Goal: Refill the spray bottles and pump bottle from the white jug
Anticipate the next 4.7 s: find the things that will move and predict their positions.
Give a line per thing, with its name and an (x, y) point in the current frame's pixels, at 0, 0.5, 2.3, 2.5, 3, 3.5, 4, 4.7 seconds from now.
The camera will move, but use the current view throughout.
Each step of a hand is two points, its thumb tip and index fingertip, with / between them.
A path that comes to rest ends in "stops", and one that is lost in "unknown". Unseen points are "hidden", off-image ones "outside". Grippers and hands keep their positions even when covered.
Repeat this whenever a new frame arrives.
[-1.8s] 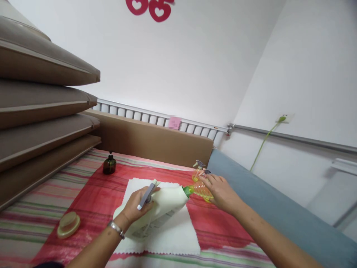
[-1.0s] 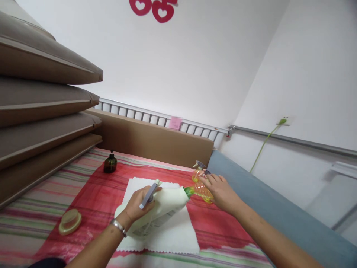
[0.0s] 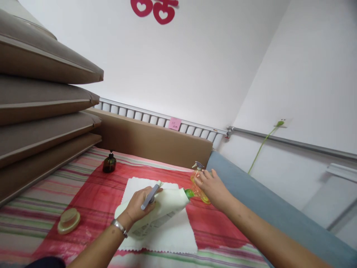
white jug with green spout: (160, 209) (161, 212) (162, 183) (164, 183) (175, 180) stops
ribbed yellow spray bottle: (201, 191) (200, 192) (183, 231) (181, 231) (163, 226) (166, 225) (169, 227) (168, 229)
grey trigger spray head: (151, 195) (154, 198) (143, 183) (143, 182) (138, 180) (146, 177) (164, 202) (170, 200)
left hand: (152, 203)/(161, 190) (152, 205)/(164, 193) (154, 182)/(148, 173) (155, 183)/(148, 173) (154, 188)/(148, 175) (161, 187)/(155, 173) (177, 218)/(173, 203) (182, 223)/(176, 202)
right hand: (210, 192)/(195, 179) (205, 192)/(196, 187) (189, 241)/(182, 218) (184, 243)/(180, 220) (166, 239)/(165, 211) (169, 240)/(167, 212) (172, 241)/(169, 211) (166, 245)/(168, 210)

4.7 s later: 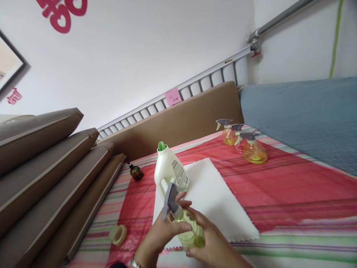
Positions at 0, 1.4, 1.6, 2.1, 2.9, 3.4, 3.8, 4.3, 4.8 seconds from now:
grey trigger spray head: (171, 199) (174, 196) (175, 196) (174, 202) (168, 207) (171, 198) (168, 203) (173, 199) (172, 198)
left hand: (190, 228)/(185, 196) (177, 210)/(177, 200) (175, 208)/(178, 200) (177, 211)/(176, 202) (178, 214)/(178, 200) (183, 216)/(175, 201) (185, 209)/(178, 199) (181, 211)/(177, 199) (180, 210)/(178, 198)
right hand: (193, 250)/(184, 207) (195, 244)/(186, 206) (193, 245)/(186, 208) (194, 244)/(186, 208) (194, 250)/(185, 209) (192, 237)/(189, 203) (192, 236)/(190, 206) (194, 239)/(191, 206) (194, 241)/(190, 206)

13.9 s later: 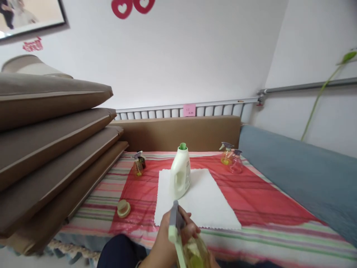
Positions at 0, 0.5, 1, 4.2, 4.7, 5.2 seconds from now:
white jug with green spout: (180, 172) (180, 172) (180, 172) hidden (176, 198) (186, 197)
smooth yellow spray bottle: hidden (192, 256) (190, 247) hidden (256, 207) (245, 173)
grey and green trigger spray head: (175, 223) (165, 222) (158, 219) hidden (155, 198) (167, 191)
left hand: (197, 228)/(193, 232) (190, 220)/(186, 223) (182, 214)/(179, 220) unknown

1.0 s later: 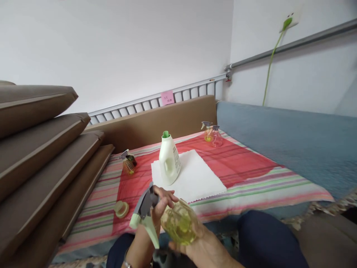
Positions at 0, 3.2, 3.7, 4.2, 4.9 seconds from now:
white jug with green spout: (169, 159) hidden (169, 185) (177, 181) (177, 180)
smooth yellow spray bottle: (180, 223) hidden (230, 170) (219, 144) (216, 144)
grey and green trigger spray head: (145, 211) hidden (148, 192) (158, 181) (159, 178)

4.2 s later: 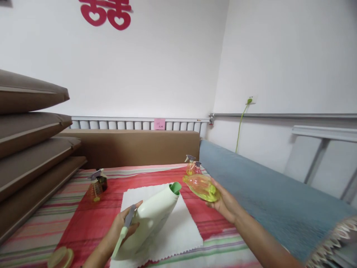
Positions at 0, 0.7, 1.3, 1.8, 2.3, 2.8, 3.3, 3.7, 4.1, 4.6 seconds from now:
white jug with green spout: (152, 222) (151, 220) (150, 220) (148, 219) (148, 220) (146, 221) (147, 220) (151, 211) (158, 196) (163, 185)
smooth yellow spray bottle: (202, 187) (199, 186) (198, 183) (197, 180) (185, 176) (179, 176) (191, 177) (191, 199) (194, 197) (180, 204)
grey and green trigger spray head: (128, 220) (132, 217) (132, 217) (132, 217) (132, 218) (130, 220) (128, 221) (115, 223) (127, 213) (137, 204)
left hand: (136, 223)/(141, 203) (140, 222)/(146, 202) (141, 223)/(146, 202) (141, 223)/(146, 202) (141, 224)/(146, 202) (139, 226)/(145, 203) (136, 225)/(141, 204) (134, 214)/(132, 202) unknown
right hand: (210, 180)/(203, 180) (203, 176)/(201, 176) (199, 172)/(199, 172) (196, 170)/(197, 169) (183, 179)/(183, 162) (179, 182)/(175, 163) (192, 173)/(191, 163) (196, 195)/(191, 194) (201, 194)/(195, 192) (188, 197)/(180, 196)

